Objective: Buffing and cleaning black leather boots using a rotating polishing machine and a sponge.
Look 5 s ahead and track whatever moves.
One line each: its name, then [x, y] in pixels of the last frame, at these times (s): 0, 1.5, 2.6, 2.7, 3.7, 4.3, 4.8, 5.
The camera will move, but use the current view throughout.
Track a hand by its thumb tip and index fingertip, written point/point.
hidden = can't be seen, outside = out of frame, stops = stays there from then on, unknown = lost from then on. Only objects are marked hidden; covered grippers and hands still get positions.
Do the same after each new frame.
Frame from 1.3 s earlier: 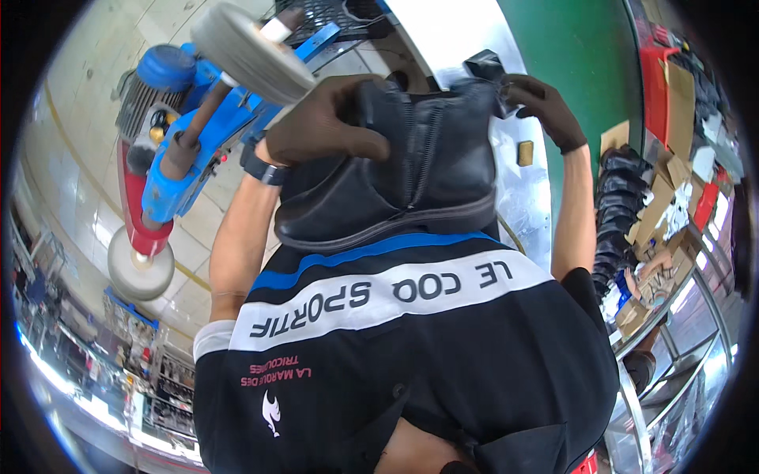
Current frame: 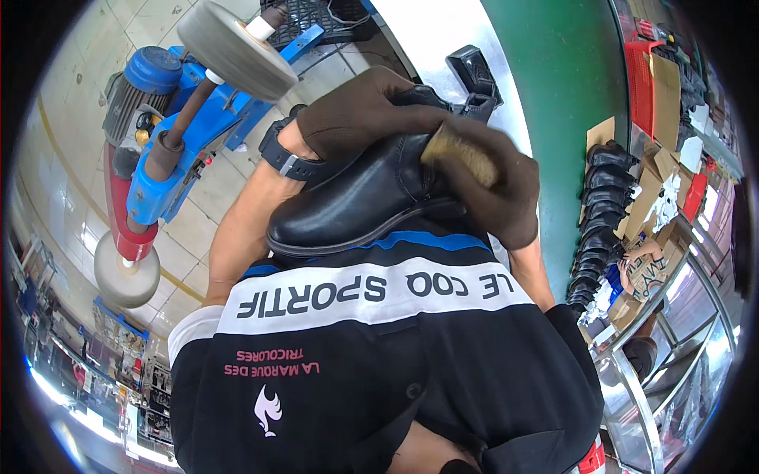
black leather ankle boot: [379, 190] [389, 193] [408, 174] [410, 176] [397, 170] [351, 118] [346, 119] [340, 115]
small yellow-brown sponge: [460, 154] [461, 160] [549, 123] [529, 136] [521, 158] stops
left hand: [439, 127]/[445, 121] [445, 104]/[447, 103] [438, 96]/[441, 99] [440, 94]/[442, 96] [319, 203]/[325, 138] [259, 79]/[292, 66] [261, 77]/[295, 63] [266, 71]/[292, 60]
right hand: [442, 167]/[451, 124] [449, 167]/[457, 127] [550, 122]/[552, 120] [530, 134]/[538, 133] [464, 184]/[434, 161] [349, 170]/[347, 141] [353, 156]/[349, 146] [329, 152]/[327, 131]

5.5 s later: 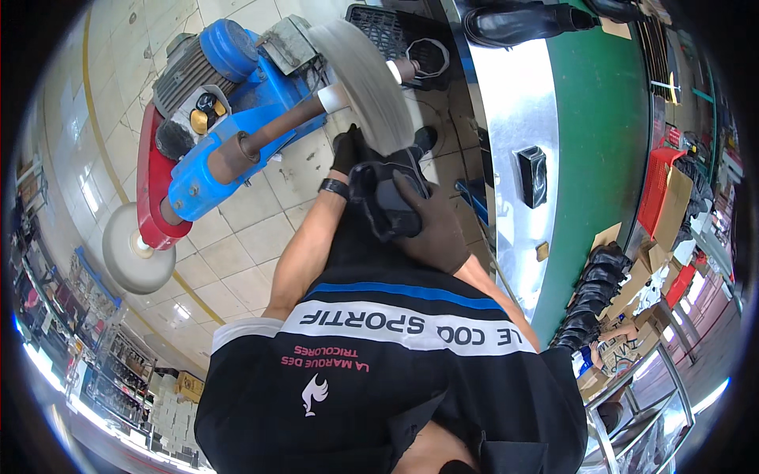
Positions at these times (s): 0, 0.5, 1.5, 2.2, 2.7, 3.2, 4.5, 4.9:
black leather ankle boot: [385, 190] [389, 181] [418, 160] [420, 188] [421, 191] [418, 200] [440, 174] [431, 184]
left hand: [375, 126]/[395, 129] [406, 148]/[414, 140] [452, 112]/[435, 101] [381, 157]/[388, 151] [383, 137]/[400, 137] [381, 165]/[387, 149] [404, 152]/[414, 136] [392, 145]/[399, 138]
right hand: [409, 229]/[419, 176] [414, 212]/[407, 168] [403, 208]/[420, 177] [428, 197]/[408, 192] [425, 192]/[410, 190] [438, 236]/[436, 177] [457, 176]/[465, 146] [451, 172]/[450, 151]

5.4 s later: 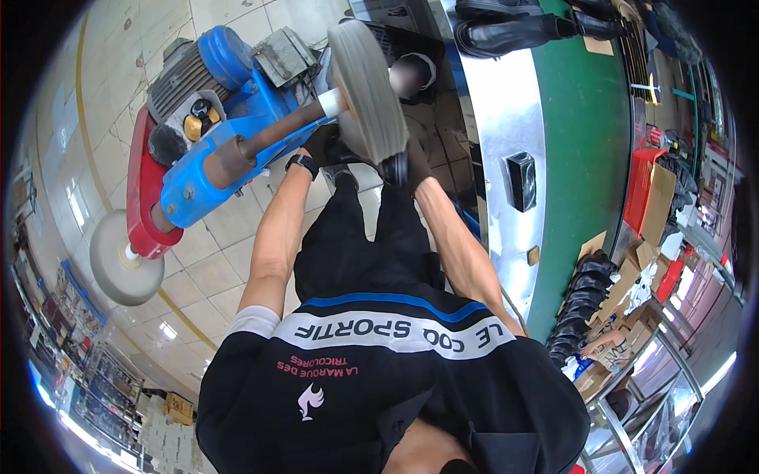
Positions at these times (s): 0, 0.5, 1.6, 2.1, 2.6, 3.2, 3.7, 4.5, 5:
black leather ankle boot: [377, 154] [453, 206] [646, 286] [659, 271] [650, 276] [609, 263] [593, 262] [598, 277] [598, 277]
black polishing wax block: [521, 181] [521, 181] [521, 181] [521, 181] [521, 181] [521, 181] [521, 181] [511, 180] [495, 178]
left hand: [344, 148]/[347, 131] [398, 188]/[406, 176] [539, 241]/[562, 215] [583, 188]/[597, 185] [643, 209]/[642, 205] [485, 155]/[480, 150] [444, 140]/[441, 144] [397, 176]/[401, 173] [384, 194]/[393, 187]
right hand: [402, 125]/[380, 130] [440, 222]/[450, 180] [574, 221]/[584, 210] [559, 270]/[574, 240] [571, 263]/[565, 235] [580, 264]/[579, 255] [571, 265]/[559, 262] [487, 186]/[509, 178] [472, 183]/[499, 179]

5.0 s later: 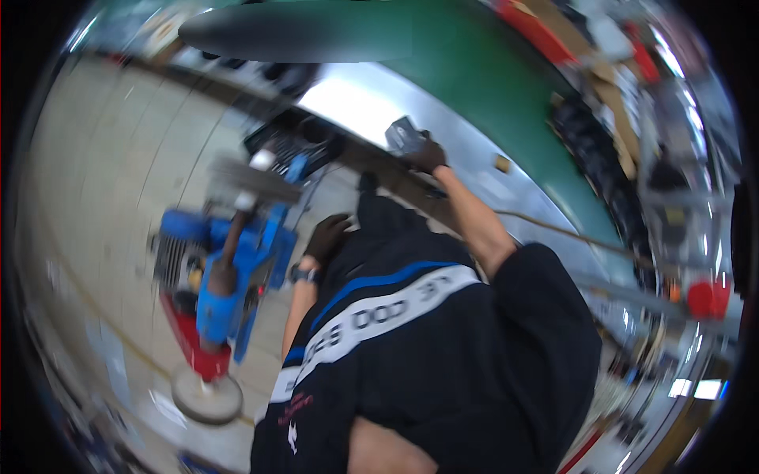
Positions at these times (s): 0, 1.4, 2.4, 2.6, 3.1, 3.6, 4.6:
black polishing wax block: [406, 139] [320, 199] [326, 184] [391, 134] [427, 121] stops
black leather ankle boot: outside outside outside outside outside outside [372, 193]
left hand: [347, 228]/[352, 218] [317, 218]/[313, 196] [322, 211]/[317, 198] [370, 211]/[367, 198] [344, 196]/[338, 198] [371, 105]/[327, 92] [303, 204]/[313, 184]
right hand: [402, 159]/[420, 136] [322, 232]/[320, 190] [342, 223]/[329, 187] [390, 169]/[396, 145] outside outside [424, 206]/[409, 203]

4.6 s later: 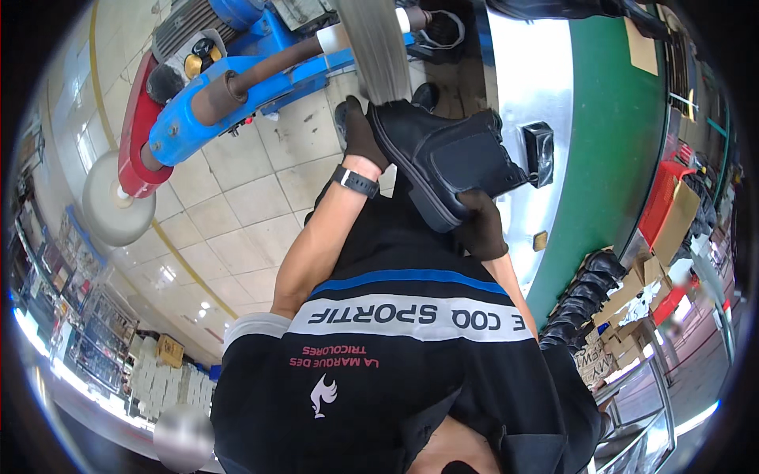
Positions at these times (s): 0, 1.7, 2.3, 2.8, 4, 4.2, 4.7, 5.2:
black leather ankle boot: [441, 160] [381, 128] [424, 140] [389, 148] [403, 168] [415, 161] [416, 146] [380, 119]
left hand: [370, 94]/[400, 88] [311, 88]/[325, 85] [462, 126]/[457, 108] [351, 106]/[355, 94] [364, 121]/[381, 109] [369, 125]/[387, 107] [386, 129]/[400, 119] [347, 116]/[354, 95]
right hand: [457, 204]/[448, 183] [433, 130]/[397, 134] [414, 135]/[385, 114] [389, 144]/[371, 144] [440, 207]/[430, 144] [453, 197]/[429, 149] [444, 178]/[453, 133] [433, 89]/[388, 100]

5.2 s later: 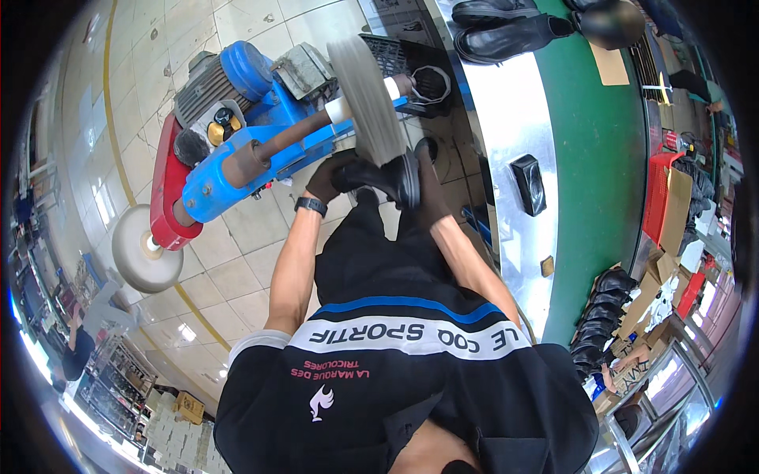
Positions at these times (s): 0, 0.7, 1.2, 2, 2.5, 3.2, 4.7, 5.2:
black leather ankle boot: [385, 178] [464, 225] [550, 195] [632, 137] [618, 71] hidden hidden hidden
black leather ankle boot: hidden hidden hidden [612, 43] [612, 43] [631, 83] [419, 207] [395, 205]
left hand: [357, 178]/[361, 159] [435, 263]/[444, 236] [516, 242]/[526, 216] [581, 170]/[587, 164] [520, 157]/[518, 147] [584, 131]/[548, 30] [355, 144]/[375, 143] [387, 180]/[381, 150]
right hand: [427, 146]/[391, 160] [509, 285]/[502, 230] [553, 271]/[577, 213] [624, 148]/[620, 116] [612, 54]/[634, 71] [667, 104]/[672, 105] [418, 243]/[420, 219] [403, 250]/[418, 204]

